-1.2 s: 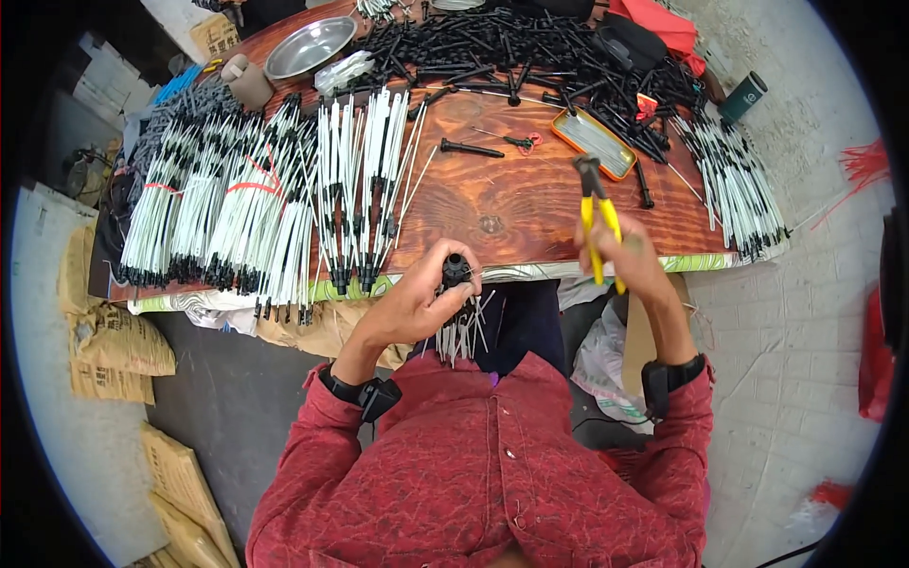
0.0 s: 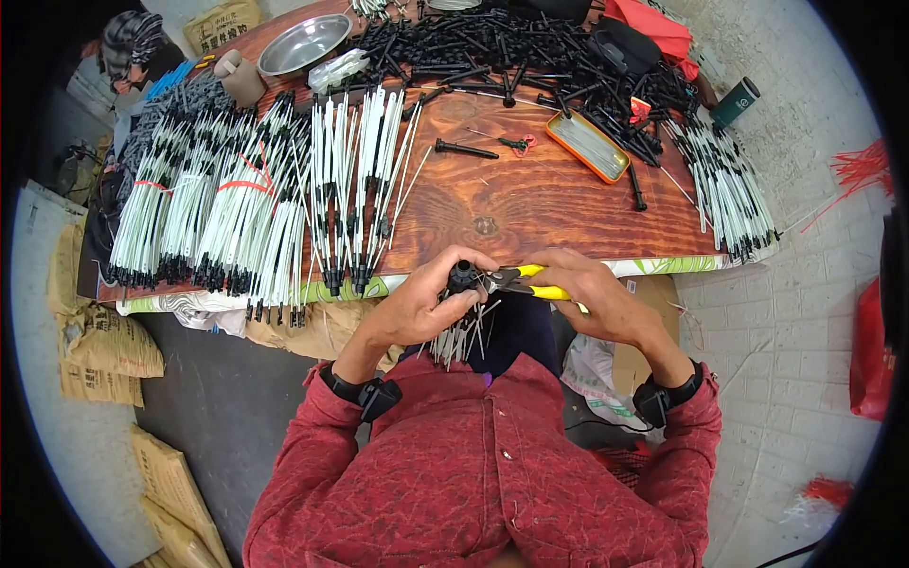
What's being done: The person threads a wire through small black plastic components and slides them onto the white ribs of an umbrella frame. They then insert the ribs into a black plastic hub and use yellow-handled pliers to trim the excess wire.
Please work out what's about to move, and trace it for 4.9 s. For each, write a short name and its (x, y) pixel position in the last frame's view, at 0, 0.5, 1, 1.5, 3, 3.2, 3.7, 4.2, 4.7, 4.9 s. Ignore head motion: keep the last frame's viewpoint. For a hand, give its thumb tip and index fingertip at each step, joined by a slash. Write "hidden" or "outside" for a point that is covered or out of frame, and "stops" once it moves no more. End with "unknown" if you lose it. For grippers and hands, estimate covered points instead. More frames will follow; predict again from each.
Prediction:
yellow-handled pliers: (523, 281) (525, 277) (517, 284) (502, 278) (516, 260) (500, 281) (511, 268) (520, 287) (538, 242) (491, 262)
white-ribbed umbrella frame with black hub: (462, 304) (463, 302) (458, 302) (451, 297) (455, 298) (457, 295) (457, 298) (455, 296) (455, 301) (438, 305)
left hand: (476, 296)/(490, 267) (477, 293)/(493, 263) (473, 297)/(485, 271) (462, 286)/(476, 257) (466, 285)/(473, 251) (469, 279)/(476, 243) (473, 281)/(478, 249) (472, 283)/(472, 259) (469, 291)/(469, 268) (447, 298)/(448, 276)
right hand: (561, 300)/(531, 281) (556, 297)/(537, 277) (519, 308)/(527, 287) (513, 297)/(520, 279) (488, 291)/(491, 278) (491, 286)/(499, 276) (493, 279)/(501, 271) (544, 308)/(525, 285) (522, 274)/(516, 254) (478, 288)/(475, 277)

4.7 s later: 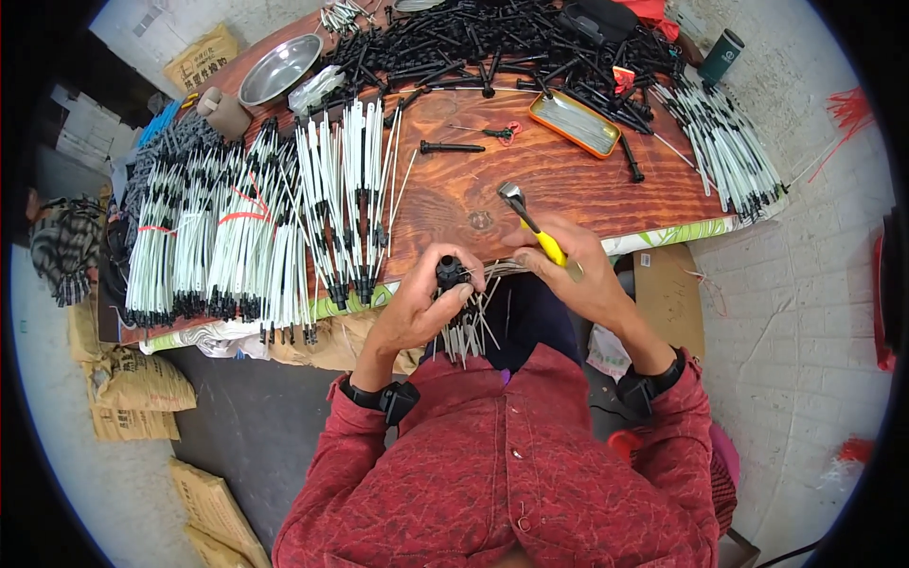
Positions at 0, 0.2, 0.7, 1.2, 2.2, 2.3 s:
yellow-handled pliers: (534, 230) (490, 256) (513, 251) (474, 288) stops
white-ribbed umbrella frame with black hub: (457, 300) (440, 306) (426, 315) (433, 319) (438, 314) (438, 313)
left hand: (470, 288)/(468, 265) (448, 298)/(447, 277) (421, 308)/(418, 287) (430, 312)/(427, 291) (435, 305)/(437, 277) (434, 304)/(437, 276)
right hand: (522, 265)/(514, 245) (480, 284)/(476, 273) (503, 235)/(486, 249) (457, 311)/(473, 297) stops

